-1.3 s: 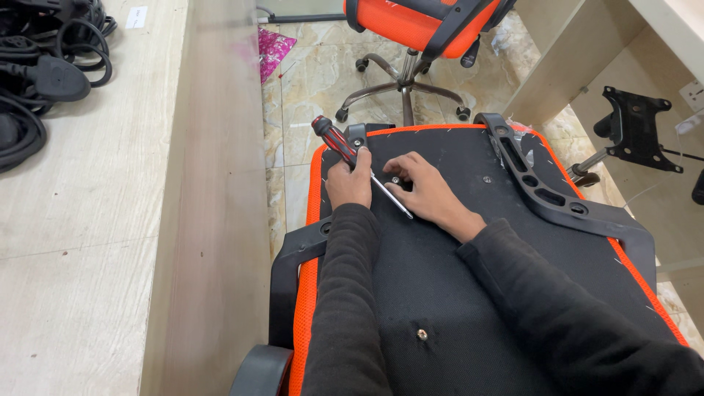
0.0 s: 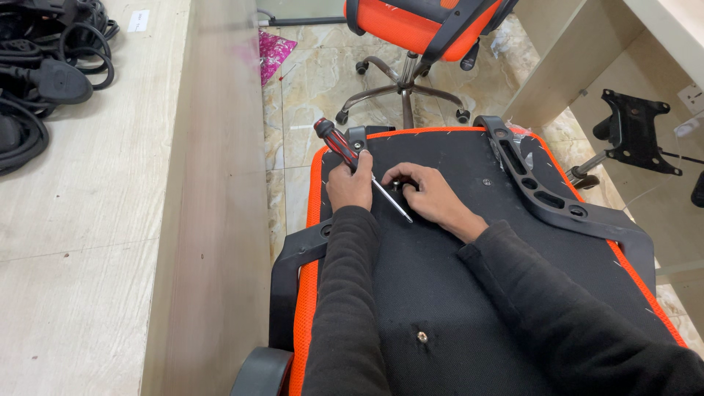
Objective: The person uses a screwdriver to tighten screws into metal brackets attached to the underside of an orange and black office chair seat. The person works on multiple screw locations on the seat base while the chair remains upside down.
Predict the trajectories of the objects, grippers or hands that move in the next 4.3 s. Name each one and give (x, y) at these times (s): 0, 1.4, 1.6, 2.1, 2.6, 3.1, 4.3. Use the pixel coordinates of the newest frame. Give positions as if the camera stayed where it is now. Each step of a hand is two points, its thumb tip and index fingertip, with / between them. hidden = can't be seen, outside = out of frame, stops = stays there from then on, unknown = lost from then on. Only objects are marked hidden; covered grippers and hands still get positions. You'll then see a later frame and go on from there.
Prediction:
red and black screwdriver: (355, 163) (356, 163) (356, 162) (357, 163) (356, 163) (357, 162) (407, 170)
left hand: (365, 151)/(369, 170) (366, 151)/(369, 169) (366, 151)/(370, 170) (367, 150)/(370, 169) (366, 150)/(369, 169) (367, 151)/(370, 167) (419, 163)/(412, 172)
right hand: (399, 186)/(387, 179) (397, 187)/(387, 181) (392, 186)/(389, 179) (390, 185)/(387, 173) (395, 186)/(383, 171) (400, 183)/(386, 176) (405, 181)/(405, 172)

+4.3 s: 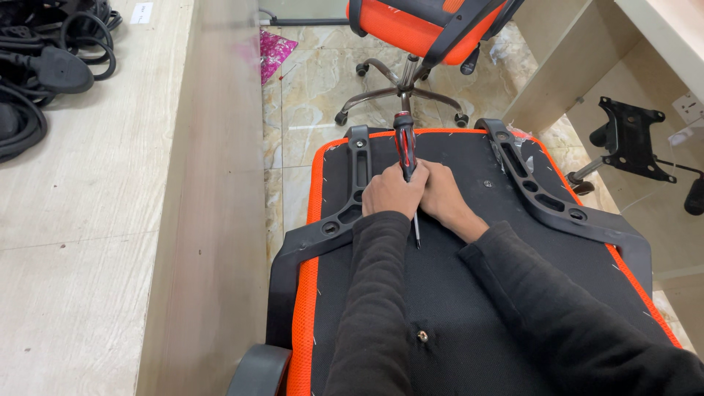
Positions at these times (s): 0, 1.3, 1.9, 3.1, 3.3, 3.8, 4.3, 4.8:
red and black screwdriver: (409, 171) (403, 173) (389, 168) (420, 206) (422, 207) (438, 216) (434, 213) (446, 209)
small silver screw: hidden hidden hidden (465, 285) (505, 371) (592, 333) (562, 303) (476, 222)
left hand: (421, 164)/(413, 173) (414, 168)/(404, 174) (401, 157)/(397, 174) (438, 202)/(428, 224) (439, 203)/(429, 227) (455, 212)/(441, 234) (450, 210)/(442, 228) (455, 191)/(458, 210)
right hand: (406, 182)/(406, 172) (401, 183)/(397, 167) (404, 173)/(397, 161) (465, 295)/(454, 289) (508, 382)/(489, 372) (595, 343)/(573, 325) (561, 313)/(546, 309) (482, 232)/(481, 219)

